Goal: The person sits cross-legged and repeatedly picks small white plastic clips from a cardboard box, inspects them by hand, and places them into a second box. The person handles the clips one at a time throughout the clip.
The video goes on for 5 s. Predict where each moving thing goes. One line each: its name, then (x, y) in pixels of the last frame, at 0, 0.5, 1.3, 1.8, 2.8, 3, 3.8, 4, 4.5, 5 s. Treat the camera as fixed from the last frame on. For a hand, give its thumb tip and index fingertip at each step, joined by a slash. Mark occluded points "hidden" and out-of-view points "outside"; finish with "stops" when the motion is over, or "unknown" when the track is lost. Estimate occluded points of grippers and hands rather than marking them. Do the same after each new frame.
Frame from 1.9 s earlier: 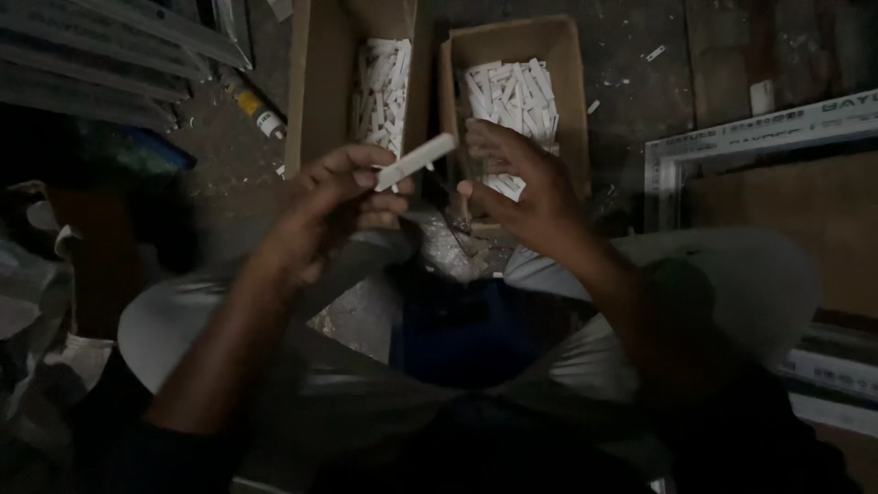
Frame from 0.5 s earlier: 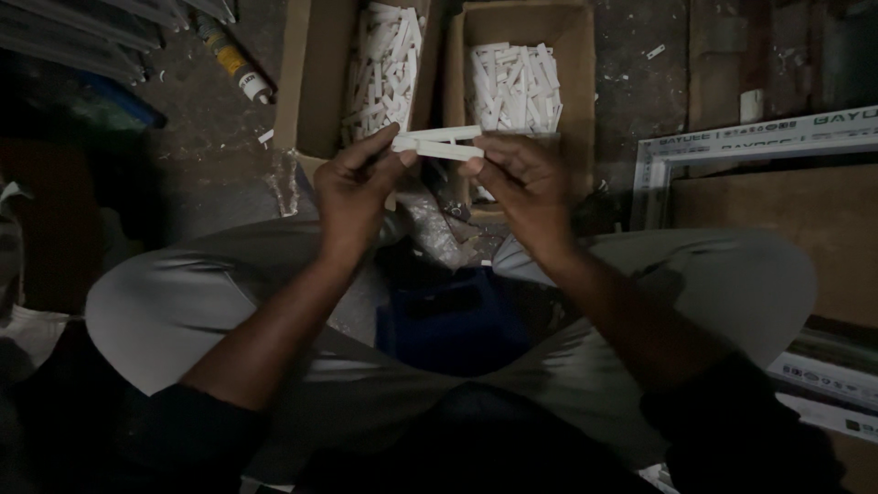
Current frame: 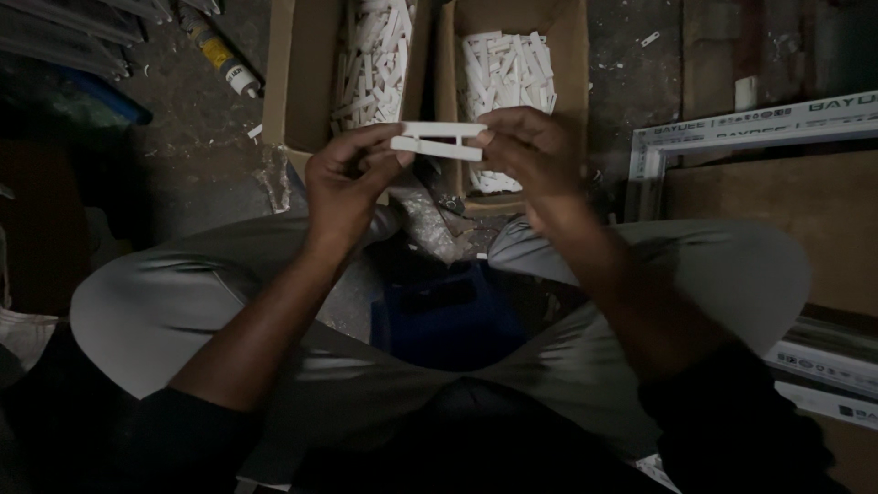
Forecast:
white plastic clip: hidden hidden hidden hidden (396, 114) (437, 160) (454, 129) (451, 130) (449, 129) (441, 140)
left hand: (404, 157)/(396, 125) (401, 158)/(392, 137) (375, 124)/(373, 110) (366, 153)/(359, 141) (364, 155)/(353, 127) (411, 186)/(408, 162) (412, 156)/(403, 115) (411, 153)/(401, 114) (410, 155)/(399, 114) (401, 146)/(396, 118)
right hand: (481, 130)/(480, 124) (514, 112)/(517, 92) (491, 228)/(492, 178) (487, 308)/(462, 243) (464, 164)/(464, 119) (459, 166)/(457, 134) (492, 137)/(486, 117) (489, 140)/(483, 120) (489, 144)/(485, 119) (474, 152)/(469, 134)

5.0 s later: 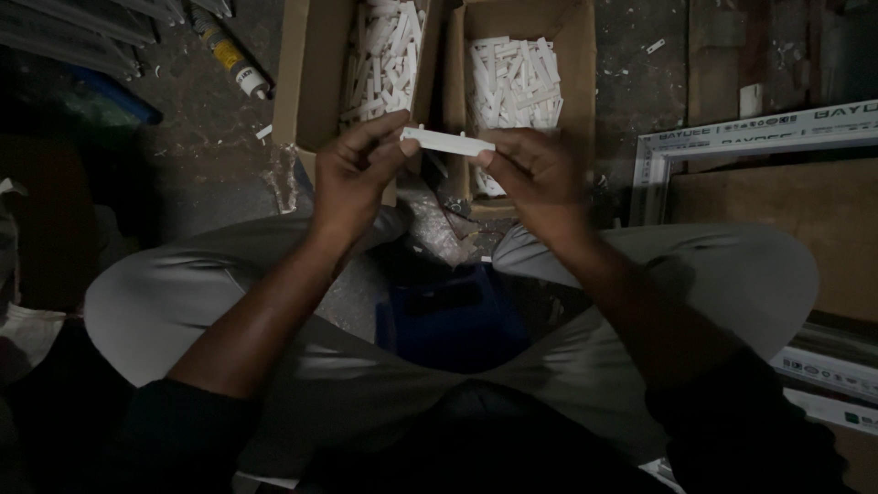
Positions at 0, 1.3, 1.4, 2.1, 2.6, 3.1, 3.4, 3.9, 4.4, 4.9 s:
white plastic clip: (449, 143) (436, 149) (436, 149) (436, 149) (456, 171) (464, 208) (459, 207) (456, 197) (445, 174) (454, 158)
left hand: (409, 148)/(405, 121) (412, 152)/(402, 118) (413, 155)/(401, 123) (415, 153)/(393, 126) (430, 168)/(424, 148) (448, 213)/(442, 184) (456, 210)/(443, 180) (453, 198)/(440, 169) (446, 183)/(425, 112) (449, 212)/(450, 122)
right hand: (481, 155)/(477, 137) (465, 173)/(463, 142) (465, 169)/(463, 144) (472, 174)/(473, 151) (482, 148)/(474, 118) (465, 192)/(467, 185) (465, 192)/(466, 189) (467, 179)/(467, 184) (467, 196)/(469, 195) (455, 182)/(445, 175)

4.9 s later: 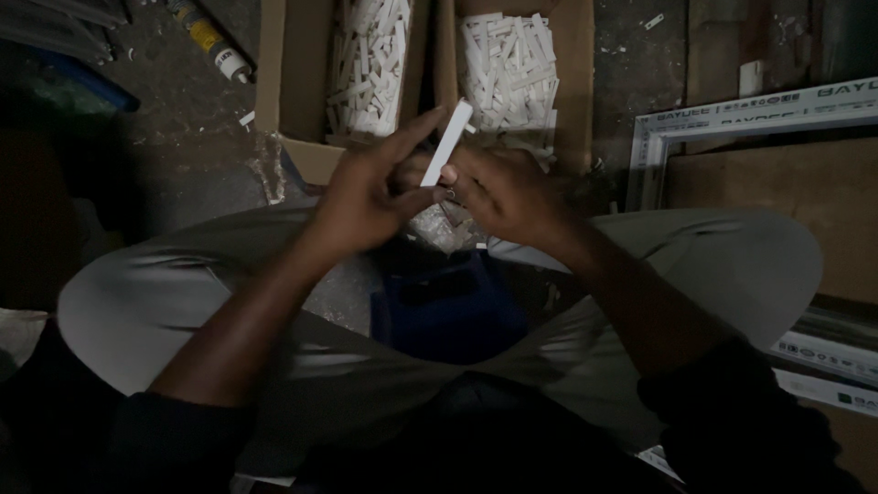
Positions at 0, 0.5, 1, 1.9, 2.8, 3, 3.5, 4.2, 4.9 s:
white plastic clip: (447, 144) (440, 138) (445, 143) (450, 132) (428, 128) (432, 132) (442, 135) (450, 157) (445, 192)
left hand: (443, 200)/(442, 107) (431, 184)/(438, 114) (427, 184)/(442, 130) (426, 170)/(429, 142) (406, 137)/(398, 106) (410, 145)/(403, 124) (424, 154)/(415, 134) (428, 166)/(434, 158) (429, 186)/(429, 167)
right hand: (448, 169)/(438, 162) (470, 134)/(462, 149) (462, 147)/(464, 106) (479, 132)/(483, 105) (462, 142)/(463, 124) (464, 141)/(466, 122) (477, 132)/(478, 115) (476, 139)/(467, 110) (455, 176)/(445, 157)

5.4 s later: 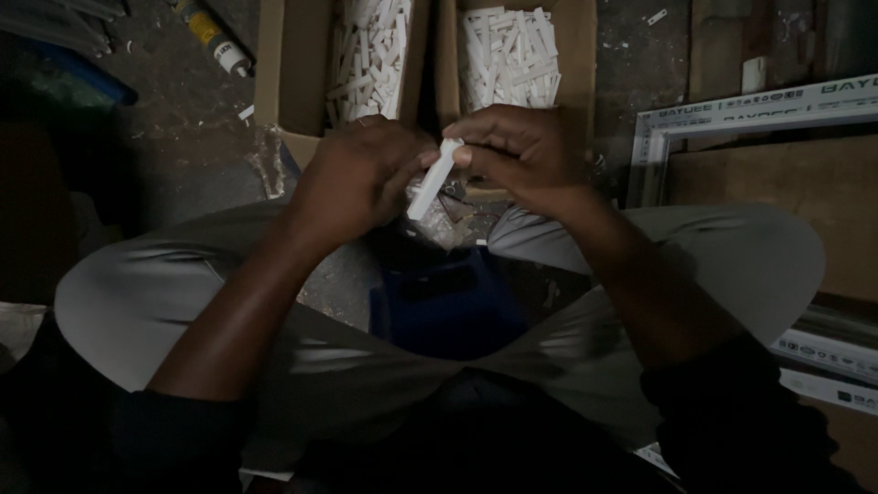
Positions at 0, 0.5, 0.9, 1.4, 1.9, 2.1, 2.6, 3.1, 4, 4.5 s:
white plastic clip: (435, 180) (436, 161) (444, 153) (445, 149) (459, 203) (459, 213) (450, 229) (441, 171) (440, 161) hidden
left hand: (428, 164)/(426, 158) (423, 146)/(422, 144) (425, 145)/(419, 141) (428, 153)/(422, 154) (447, 201)/(443, 193) (446, 212)/(444, 202) (441, 217)/(447, 213) (418, 161)/(416, 174) (419, 149)/(426, 175) (352, 77)/(345, 60)
right hand: (461, 150)/(452, 137) (467, 147)/(460, 122) (436, 169)/(440, 171) (449, 155)/(447, 160) (459, 194)/(460, 171) (464, 207)/(463, 185) (479, 233)/(472, 207) (442, 173)/(440, 162) (448, 197)/(439, 177) (516, 168)/(537, 107)

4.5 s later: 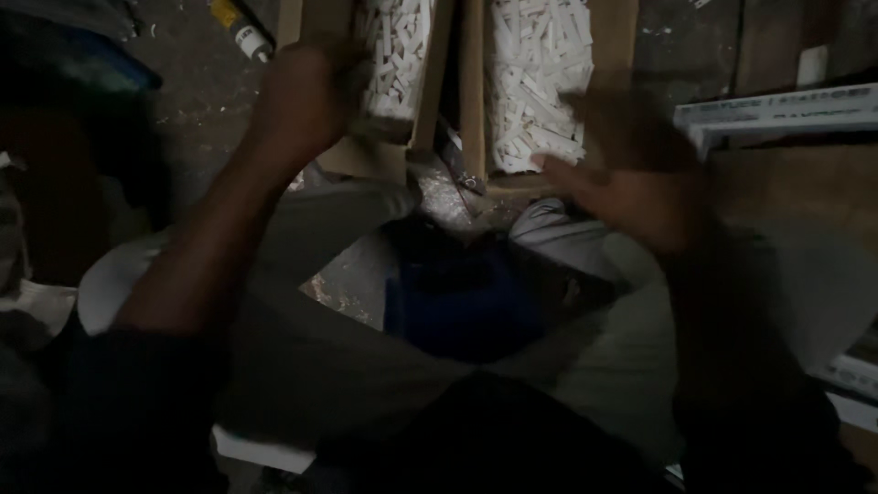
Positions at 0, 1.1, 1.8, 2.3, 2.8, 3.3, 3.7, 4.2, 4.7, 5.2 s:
white plastic clip: hidden hidden (452, 120) (449, 118) (447, 120) (446, 120) (446, 120) (442, 125) (449, 154) (452, 170)
left hand: (372, 66)/(366, 48) (390, 63)/(377, 50) (432, 138)/(421, 98) (422, 133)/(404, 101) (422, 135)/(401, 99) (420, 133)/(397, 111) (426, 139)/(398, 112) (421, 133)/(393, 118) (441, 153)/(435, 122) (454, 164)/(453, 128)
right hand: (541, 169)/(567, 103) (495, 257)/(488, 202) (491, 141)/(487, 116) (480, 142)/(485, 114) (483, 146)/(486, 116) (481, 142)/(486, 105) (480, 145)/(485, 108) (473, 150)/(481, 122) (471, 149)/(469, 119) (484, 138)/(483, 138)

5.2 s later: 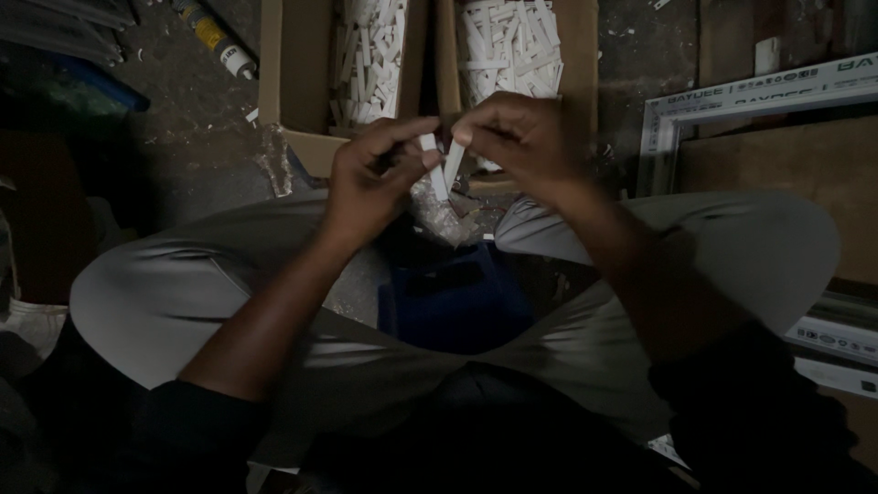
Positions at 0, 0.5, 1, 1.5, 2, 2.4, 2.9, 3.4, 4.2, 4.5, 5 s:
white plastic clip: (434, 166) (438, 127) (442, 142) (453, 187) (460, 202) hidden hidden hidden hidden hidden hidden
white plastic clip: (454, 161) (551, 51) hidden hidden hidden hidden hidden hidden hidden hidden hidden
white plastic clip: hidden hidden hidden hidden hidden hidden hidden hidden (431, 122) (442, 106) (431, 117)
left hand: (435, 160)/(432, 125) (413, 143)/(398, 131) (423, 152)/(410, 134) (430, 168)/(416, 148) (352, 104)/(342, 79) (294, 73)/(291, 49) (360, 77)/(354, 69) (332, 89)/(328, 84) (403, 140)/(398, 118) (408, 128)/(403, 92) (402, 125)/(401, 103)
right hand: (463, 134)/(462, 135) (609, 18)/(597, 12) (509, 85)/(514, 83) (464, 222)/(470, 224) (470, 229)/(486, 220) (525, 133)/(550, 83) (484, 298)/(457, 248) (467, 324)/(443, 289) (489, 113)/(473, 101) (495, 112)/(482, 99) (481, 129)/(473, 111)

